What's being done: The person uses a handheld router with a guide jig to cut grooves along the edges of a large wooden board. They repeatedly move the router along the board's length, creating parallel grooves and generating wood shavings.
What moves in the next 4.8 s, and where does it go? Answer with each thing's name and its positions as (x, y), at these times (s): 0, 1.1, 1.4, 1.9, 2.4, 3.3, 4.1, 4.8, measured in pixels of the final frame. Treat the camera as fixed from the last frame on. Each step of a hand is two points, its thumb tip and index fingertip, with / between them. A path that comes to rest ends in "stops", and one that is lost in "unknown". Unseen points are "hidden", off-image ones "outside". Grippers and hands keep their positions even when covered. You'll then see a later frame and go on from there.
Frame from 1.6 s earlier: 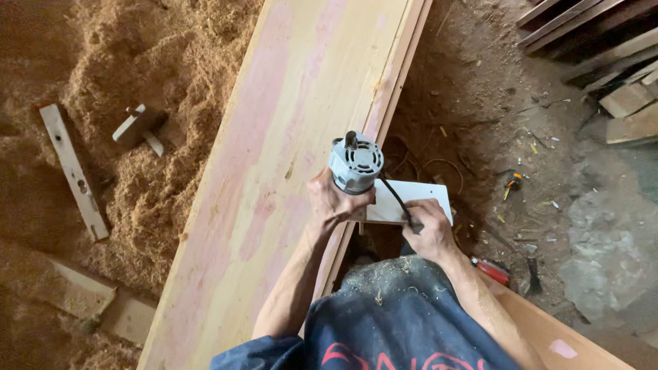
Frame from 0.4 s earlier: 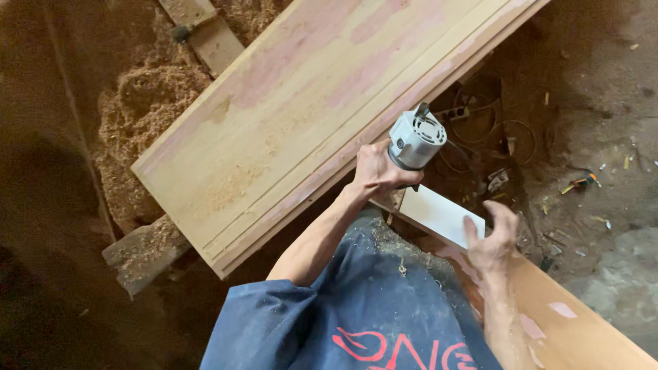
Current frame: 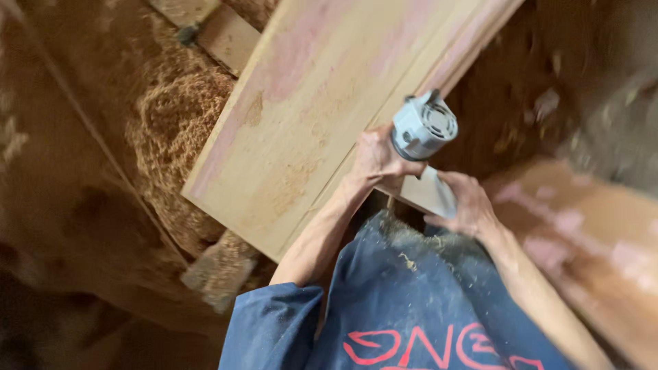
gray corded trim router with white guide jig: (419, 140) (279, 251) (265, 269) (260, 277) (260, 278) (260, 279) (271, 264) (279, 254)
left hand: (419, 165)/(401, 130) (284, 268)/(282, 232) (268, 278)/(268, 248) (262, 272)/(264, 252) (265, 281)/(260, 257) (264, 272)/(264, 257) (277, 270)/(274, 244) (283, 265)/(280, 237)
right hand: (430, 222)/(438, 177) (321, 289)/(332, 263) (307, 299)/(315, 279) (300, 300)/(310, 282) (303, 299)/(309, 279) (281, 280)/(291, 260) (283, 264)/(296, 244) (289, 251)/(299, 237)

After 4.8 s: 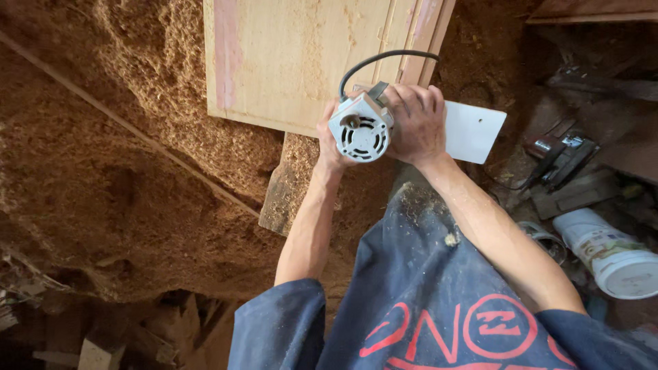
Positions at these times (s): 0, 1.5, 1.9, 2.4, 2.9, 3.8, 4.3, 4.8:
gray corded trim router with white guide jig: (367, 127) (371, 110) (373, 99) (375, 85) (378, 73) (392, 46) (397, 20) outside
left hand: (380, 137)/(362, 100) (385, 116)/(364, 76) (383, 103)/(367, 66) (391, 94)/(370, 54) (400, 89)/(375, 46) (404, 65)/(382, 13) (416, 48)/outside outside
right hand: (376, 126)/(388, 88) (402, 118)/(399, 74) (399, 104)/(402, 61) (400, 97)/(403, 51) (397, 94)/(406, 37) (398, 75)/(412, 28) (403, 50)/outside outside

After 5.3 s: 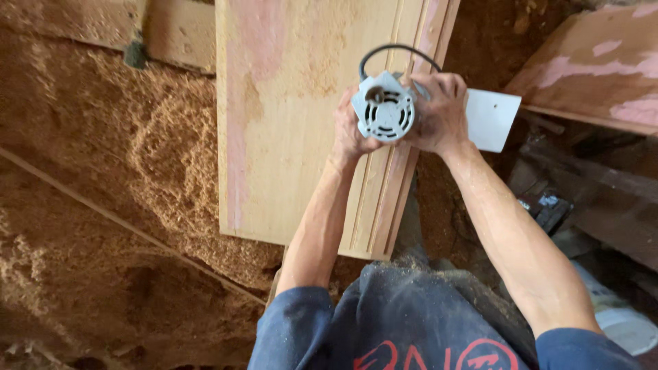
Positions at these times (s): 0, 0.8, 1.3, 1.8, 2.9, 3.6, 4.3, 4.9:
gray corded trim router with white guide jig: (390, 109) (401, 47) (407, 32) (414, 20) (399, 8) outside outside outside
left hand: (404, 138)/(380, 88) (422, 70)/(395, 18) (426, 57)/(397, 10) (419, 40)/outside (439, 12)/outside outside outside outside
right hand: (395, 134)/(402, 90) (401, 81)/(414, 30) (404, 62)/(419, 25) (400, 56)/outside (414, 43)/outside (418, 15)/outside outside outside

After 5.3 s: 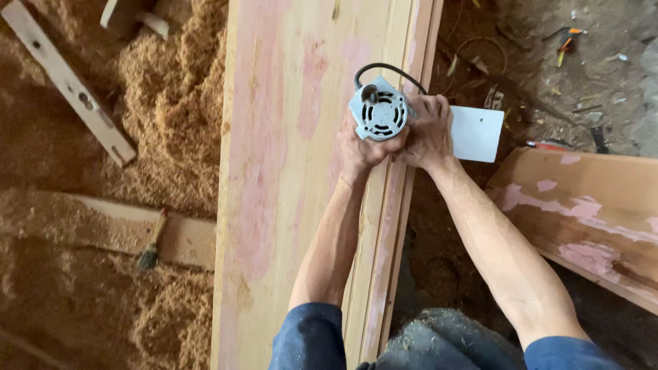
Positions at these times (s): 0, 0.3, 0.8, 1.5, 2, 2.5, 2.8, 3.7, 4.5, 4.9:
gray corded trim router with white guide jig: (383, 112) (388, 104) (386, 94) (389, 60) (393, 26) outside outside outside outside outside
left hand: (407, 128)/(373, 97) (409, 119)/(374, 87) (409, 110)/(374, 78) (415, 73)/(381, 45) (418, 41)/(386, 11) outside outside outside outside outside
right hand: (387, 148)/(394, 104) (389, 136)/(395, 97) (389, 124)/(399, 99) (391, 96)/(402, 69) (399, 71)/(405, 39) (396, 39)/(410, 5) (407, 21)/outside (406, 7)/outside outside outside

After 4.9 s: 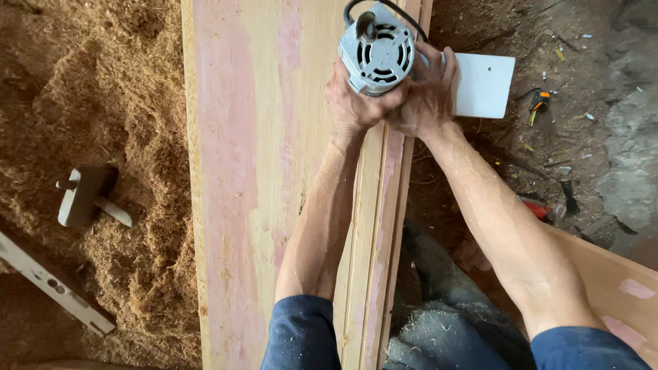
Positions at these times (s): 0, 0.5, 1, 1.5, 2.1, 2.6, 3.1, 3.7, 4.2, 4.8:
gray corded trim router with white guide jig: (380, 57) (385, 13) outside outside outside outside outside outside outside outside
left hand: (408, 83)/(361, 47) (412, 43)/(362, 7) (410, 12)/outside outside outside outside outside outside outside outside
right hand: (376, 106)/(386, 63) (380, 75)/(390, 30) (376, 56)/(386, 11) (379, 39)/outside outside outside outside outside outside outside

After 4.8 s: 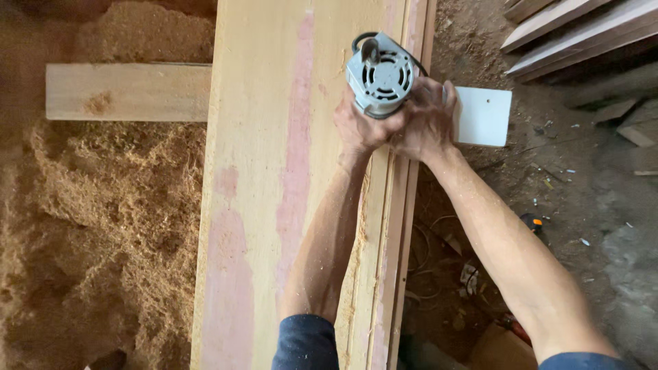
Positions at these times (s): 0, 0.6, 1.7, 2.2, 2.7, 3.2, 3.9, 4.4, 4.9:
gray corded trim router with white guide jig: (383, 80) (385, 94) (393, 8) outside outside outside outside (514, 174) (477, 273)
left hand: (406, 105)/(367, 76) (410, 111)/(368, 76) (419, 18)/outside outside outside outside (501, 9)/outside (545, 225)/(463, 190) (483, 270)/(429, 232)
right hand: (385, 134)/(393, 95) (384, 135)/(392, 86) (384, 73)/(400, 15) (390, 50)/outside (384, 42)/outside (391, 18)/outside (468, 45)/(471, 13) (478, 197)/(478, 177) (450, 298)/(467, 262)

